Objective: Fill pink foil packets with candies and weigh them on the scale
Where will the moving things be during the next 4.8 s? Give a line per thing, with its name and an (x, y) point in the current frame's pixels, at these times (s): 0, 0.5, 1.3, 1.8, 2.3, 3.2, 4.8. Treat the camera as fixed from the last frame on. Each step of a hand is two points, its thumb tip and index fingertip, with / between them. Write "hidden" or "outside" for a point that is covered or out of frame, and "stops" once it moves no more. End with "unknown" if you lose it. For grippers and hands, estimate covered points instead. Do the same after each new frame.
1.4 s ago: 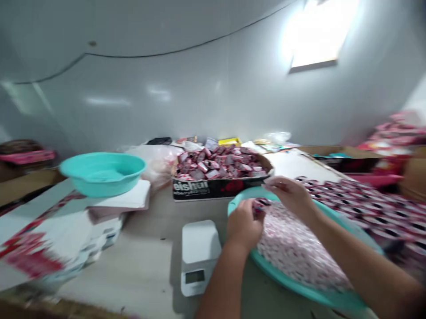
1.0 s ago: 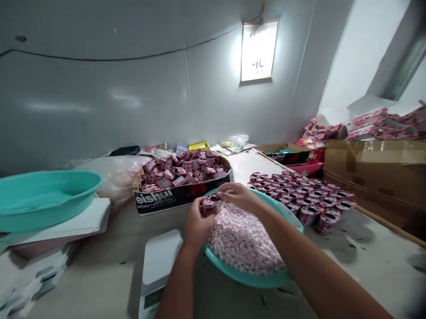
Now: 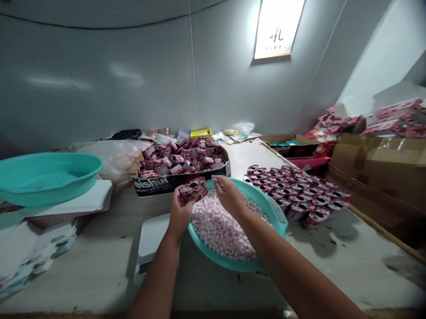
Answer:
pink foil candy packet: (194, 190) (153, 222) (155, 223) (155, 223) (155, 223) (155, 223) (307, 226)
left hand: (196, 193)/(187, 187) (153, 224)/(146, 217) (119, 223)/(128, 221) (119, 223)/(126, 221) (116, 225)/(124, 223) (120, 231)/(118, 232) unknown
right hand: (215, 180)/(211, 180) (212, 201)/(214, 200) (216, 210)/(216, 205) (213, 217)/(218, 208) (218, 208)/(218, 207) (217, 215)/(218, 211) (301, 232)/(293, 218)

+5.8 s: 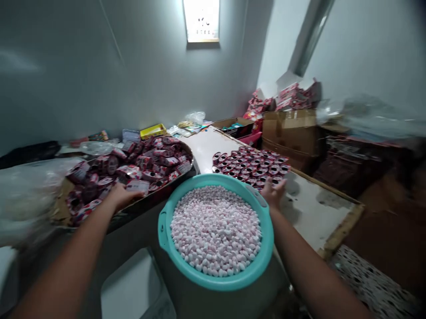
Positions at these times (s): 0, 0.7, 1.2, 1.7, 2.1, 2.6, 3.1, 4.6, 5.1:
pink foil candy packet: (137, 187) (195, 220) (176, 218) (184, 226) (193, 224) (191, 226) (193, 222) stops
left hand: (143, 192)/(130, 190) (200, 225)/(193, 217) (186, 223)/(160, 207) (194, 228)/(179, 217) (201, 228)/(189, 214) (200, 228)/(197, 221) (200, 227)/(196, 214) stops
right hand: (268, 175)/(283, 179) (237, 257)/(204, 218) (230, 236)/(208, 217) (217, 215)/(209, 205) (210, 223)/(198, 209) (202, 227)/(188, 213) (234, 247)/(218, 218) (245, 239)/(218, 209) (223, 228)/(223, 219)

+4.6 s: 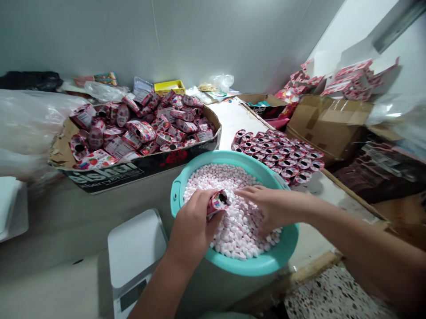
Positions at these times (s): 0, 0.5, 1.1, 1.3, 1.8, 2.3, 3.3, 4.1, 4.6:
pink foil candy packet: (217, 203) (217, 202) (216, 203) (218, 202) (214, 203) (216, 202) (131, 239) stops
pink foil candy packet: hidden hidden hidden hidden hidden hidden hidden (131, 148) (93, 150)
left hand: (222, 208)/(219, 193) (223, 208)/(219, 194) (220, 209)/(218, 193) (223, 209)/(219, 194) (221, 206)/(216, 193) (223, 206)/(218, 194) (140, 249)/(129, 228) (129, 155)/(129, 147) (106, 154)/(86, 130)
right hand: (261, 227)/(235, 190) (242, 212)/(241, 203) (229, 204)/(222, 184) (237, 199)/(232, 188) (226, 196)/(219, 198) (231, 195)/(227, 198) (240, 192)/(231, 192) (230, 228)/(222, 201) (231, 222)/(226, 201)

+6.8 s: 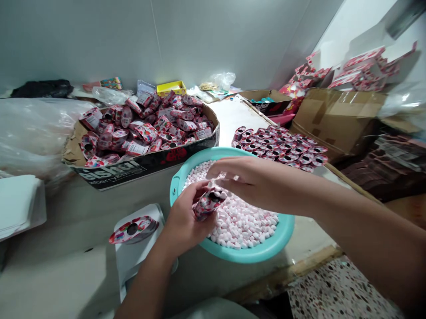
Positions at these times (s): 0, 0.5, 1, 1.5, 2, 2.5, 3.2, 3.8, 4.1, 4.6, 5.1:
left hand: (212, 213)/(211, 184) (210, 210)/(212, 182) (211, 207)/(213, 181) (213, 207)/(209, 175) (212, 209)/(209, 177) (212, 208)/(209, 178) stops
right hand: (221, 181)/(213, 182) (243, 234)/(232, 203) unknown

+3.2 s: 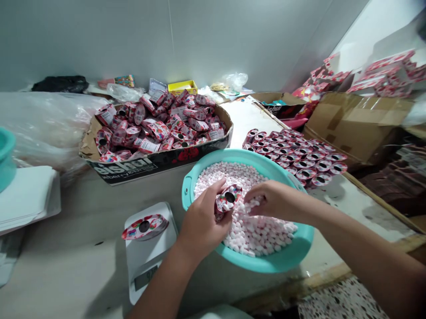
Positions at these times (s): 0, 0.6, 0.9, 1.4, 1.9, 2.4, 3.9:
right hand: (252, 210)/(246, 206) (235, 197)/(226, 189) (254, 218)/(244, 189) (257, 211)/(249, 204) (238, 199)/(228, 193) (242, 189)/(235, 190) (225, 203)/(226, 186)

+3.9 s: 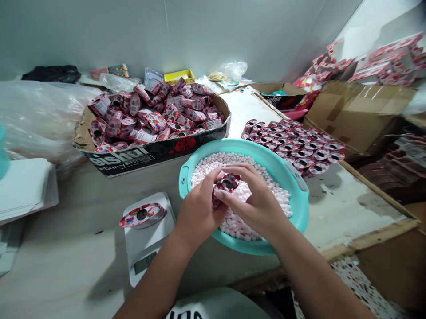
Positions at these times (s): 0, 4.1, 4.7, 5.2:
pink foil candy packet: (143, 215) (151, 213) stops
pink foil candy packet: (225, 187) hidden (199, 174) (197, 172)
left hand: (224, 199)/(223, 169) (144, 231)/(146, 204) (149, 230)/(147, 202) (148, 228)/(147, 214)

